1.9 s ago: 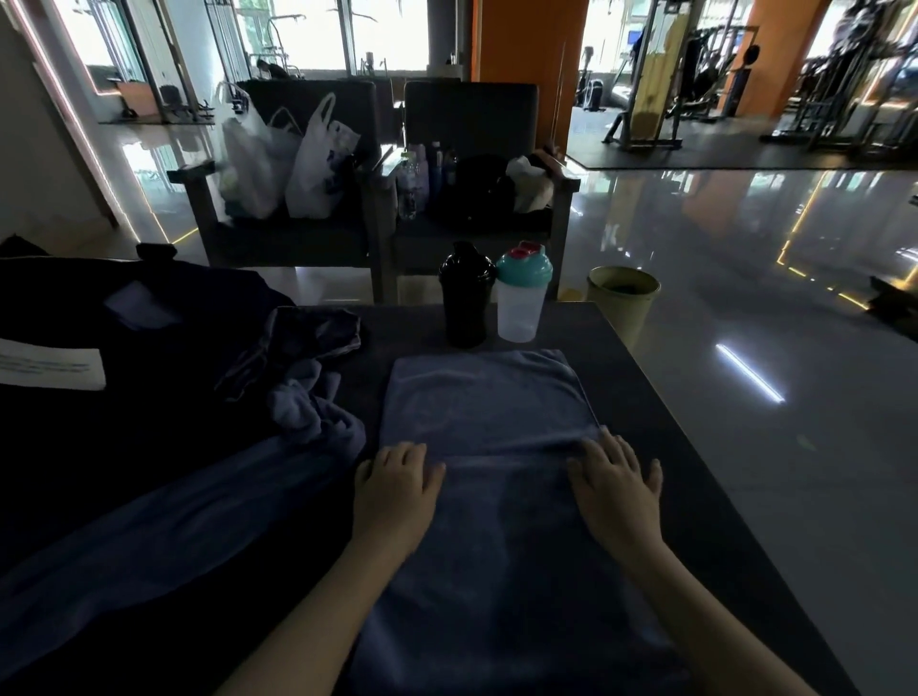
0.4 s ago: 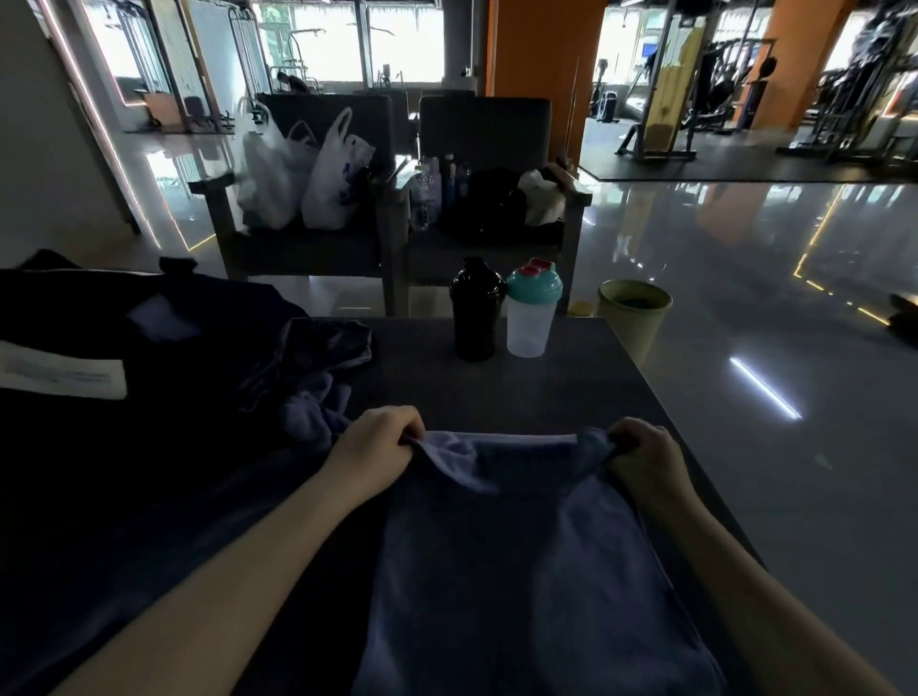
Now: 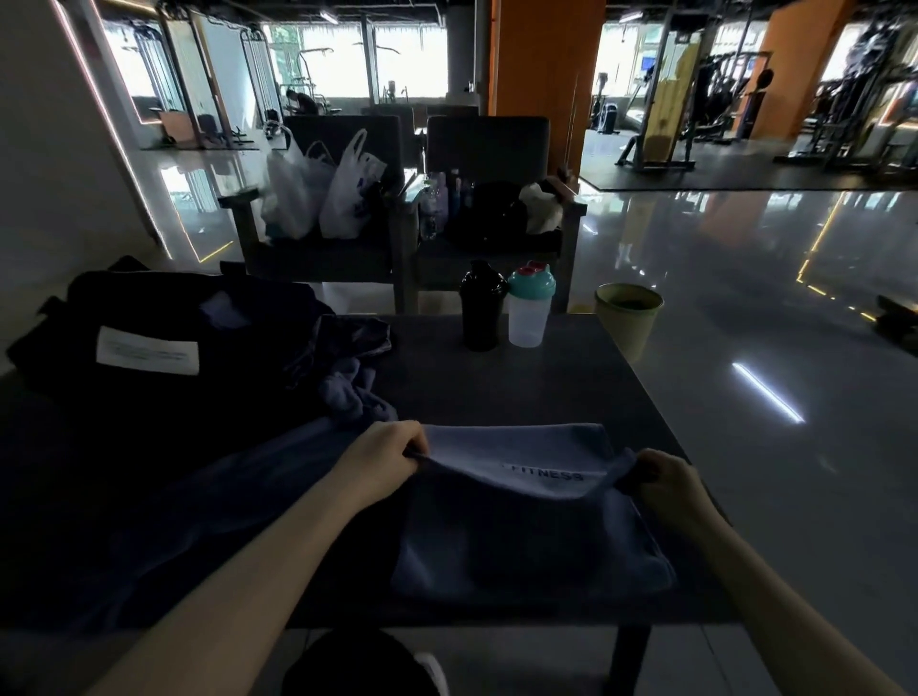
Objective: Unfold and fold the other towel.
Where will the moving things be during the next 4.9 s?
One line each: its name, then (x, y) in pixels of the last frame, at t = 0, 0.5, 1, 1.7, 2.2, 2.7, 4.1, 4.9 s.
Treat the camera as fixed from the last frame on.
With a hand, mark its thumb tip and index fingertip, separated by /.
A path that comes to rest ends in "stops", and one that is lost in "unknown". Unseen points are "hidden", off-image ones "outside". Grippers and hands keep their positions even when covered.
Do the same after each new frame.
blue fitness towel: (524, 505) (521, 512) (520, 509) (512, 492) (504, 465) (504, 468) (492, 466) (493, 469)
left hand: (415, 453)/(420, 454) (449, 558)/(435, 548) (413, 553)/(422, 536) (395, 482)/(402, 493) (393, 416)/(393, 430) (427, 416)/(417, 407) (435, 468)/(401, 444) (425, 455)/(427, 474)
right hand: (624, 488)/(632, 487) (617, 548)/(614, 523) (644, 580)/(622, 533) (642, 518)/(635, 508) (621, 422)/(609, 435) (583, 419)/(598, 407) (503, 468)/(516, 433) (481, 522)/(478, 504)

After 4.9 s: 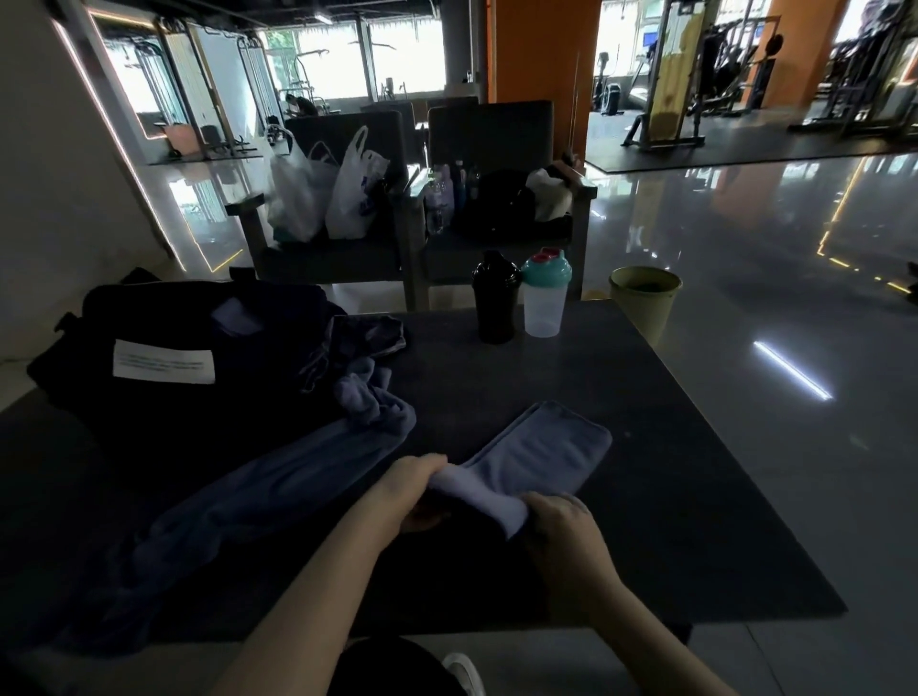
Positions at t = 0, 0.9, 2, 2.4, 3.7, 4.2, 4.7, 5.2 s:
blue fitness towel: (519, 466) (549, 454) (548, 456) (538, 493) (253, 404) (148, 264) (153, 330) (139, 334)
left hand: (448, 455)/(451, 474) (504, 461)/(498, 452) (538, 449)/(525, 415) (538, 489)/(512, 451) (193, 378)/(196, 372) (142, 348)/(147, 322) (128, 368)/(130, 361) (104, 374)/(110, 342)
right hand: (511, 522)/(505, 503) (569, 426)/(572, 440) (558, 425)/(566, 403) (544, 464)/(554, 433) (253, 369)/(252, 365) (161, 260)/(157, 243) (163, 335)/(171, 340) (145, 342)/(157, 354)

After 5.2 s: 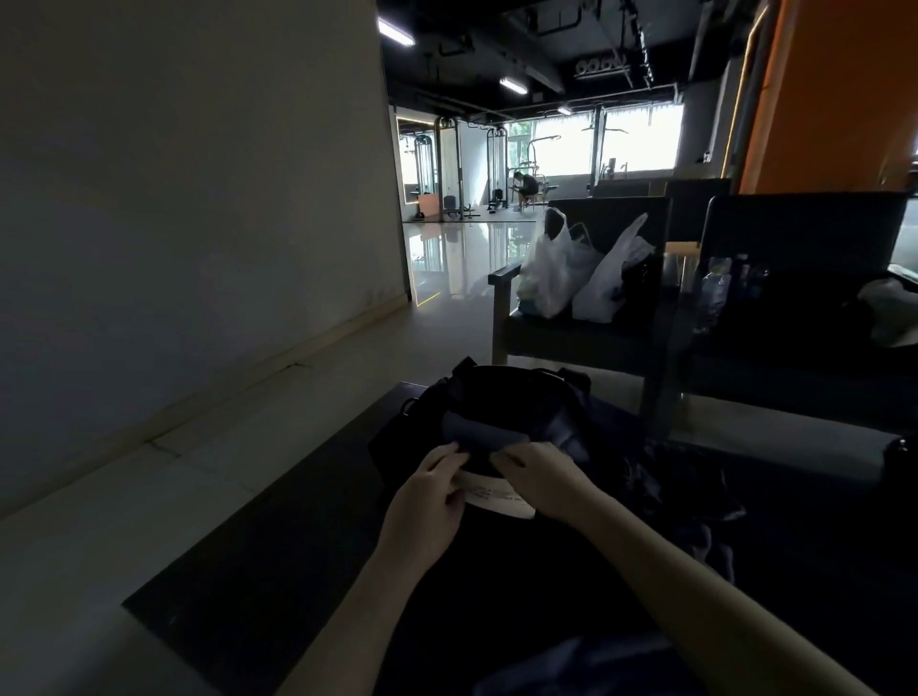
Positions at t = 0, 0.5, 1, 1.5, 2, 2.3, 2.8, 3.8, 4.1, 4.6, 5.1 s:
blue fitness towel: (588, 667) outside outside outside hidden hidden hidden hidden outside outside outside
left hand: (457, 481)/(466, 444) outside/(553, 681) outside outside outside outside outside outside (811, 671)/(803, 632) (731, 525)/(728, 501) outside
right hand: (498, 455)/(496, 465) outside/(607, 670) outside outside outside outside outside outside outside outside outside

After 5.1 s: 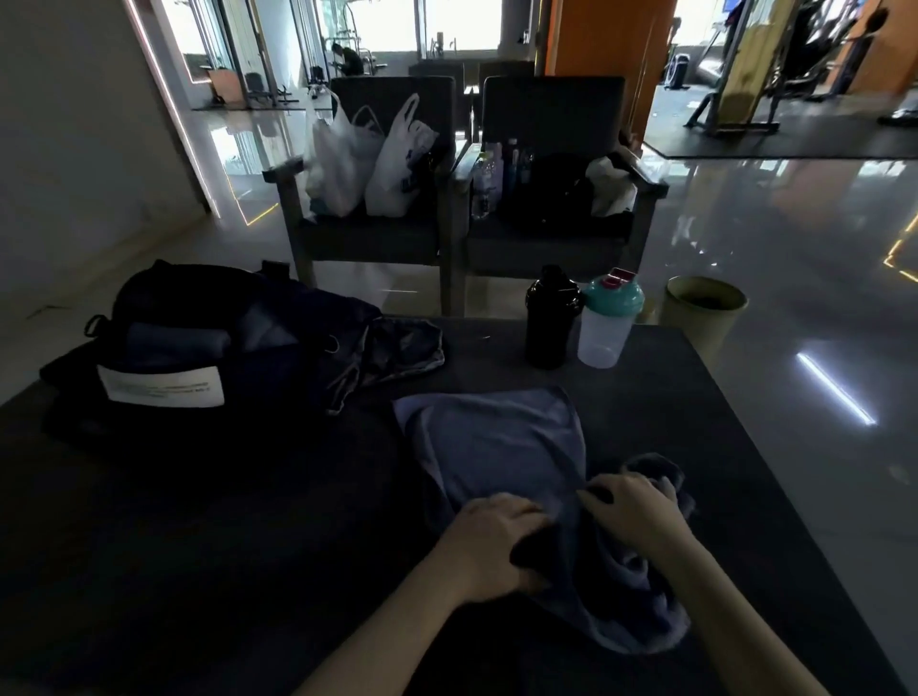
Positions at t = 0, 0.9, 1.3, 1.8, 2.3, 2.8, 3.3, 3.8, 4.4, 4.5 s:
blue fitness towel: (545, 502) (571, 541) (569, 543) (567, 557) (537, 639) outside outside outside outside outside
left hand: (541, 573)/(547, 513) (534, 475)/(535, 452) (494, 542)/(496, 527) (555, 592)/(568, 610) (420, 611)/(439, 594) outside outside outside outside outside
right hand: (579, 488)/(586, 500) (622, 581)/(638, 573) (611, 598)/(615, 616) (647, 568)/(625, 585) (686, 651)/(691, 645) outside outside outside outside outside

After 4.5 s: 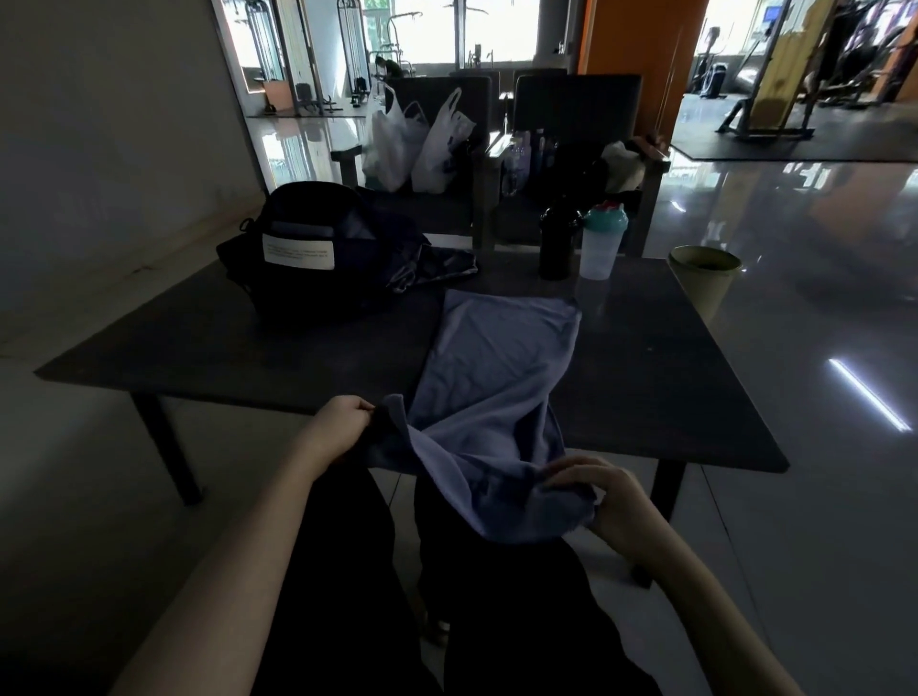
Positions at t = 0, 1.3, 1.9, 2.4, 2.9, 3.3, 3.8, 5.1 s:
blue fitness towel: (491, 418) (502, 392) (516, 361) (520, 361) (521, 354) (516, 355) (513, 349) (510, 365)
left hand: (368, 411)/(384, 418) (466, 367)/(462, 347) (485, 342)/(474, 322) (548, 325)/(540, 317) (497, 290)/(499, 289) (472, 283)/(476, 271) (449, 273)/(453, 274) (450, 333)/(457, 341)
right hand: (546, 504)/(537, 483) (539, 369)/(549, 347) (558, 337)/(586, 330) (581, 316)/(581, 325) (571, 294)/(583, 285) (567, 295)/(562, 292) (580, 296)/(571, 293) (583, 355)/(578, 361)

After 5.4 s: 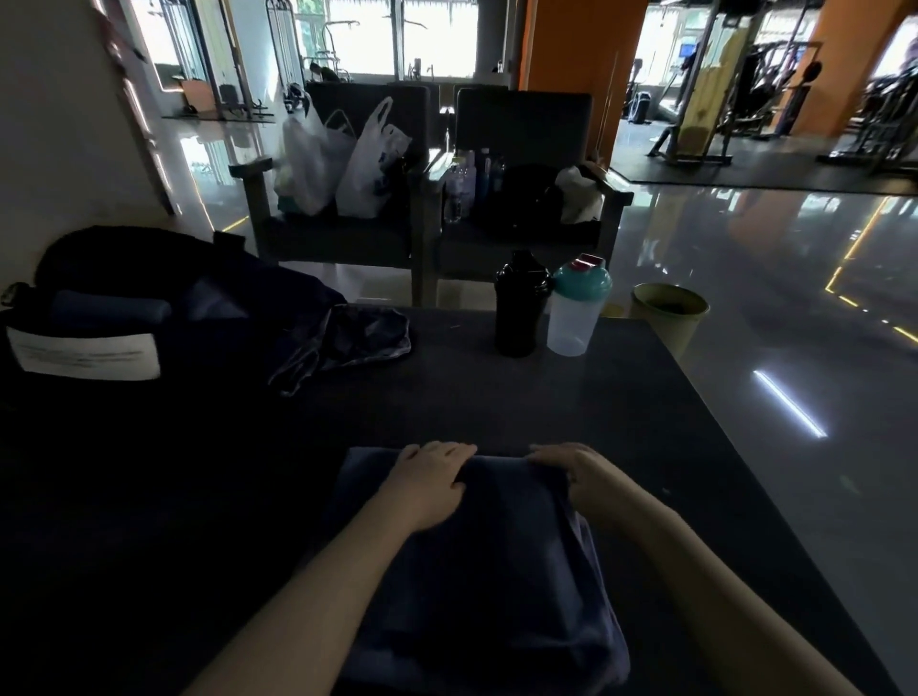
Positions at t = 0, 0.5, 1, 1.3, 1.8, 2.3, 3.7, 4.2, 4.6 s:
blue fitness towel: (480, 560) (476, 566) (474, 568) (473, 569) (471, 569) (458, 556) (469, 579) (473, 522) (474, 522)
left hand: (463, 474)/(474, 436) (460, 466)/(464, 473) (456, 469)/(458, 473) (453, 468)/(457, 473) (448, 481)/(439, 433) (413, 501)/(402, 457) (317, 620)/(346, 603) (344, 460)/(343, 464) (383, 487)/(359, 463)
right hand: (577, 488)/(523, 458) (584, 484)/(591, 483) (580, 482)/(577, 471) (583, 465)/(569, 462) (557, 508)/(561, 493) (508, 542)/(519, 495) (599, 679)/(578, 606) (612, 505)/(597, 512) (583, 499)/(606, 498)

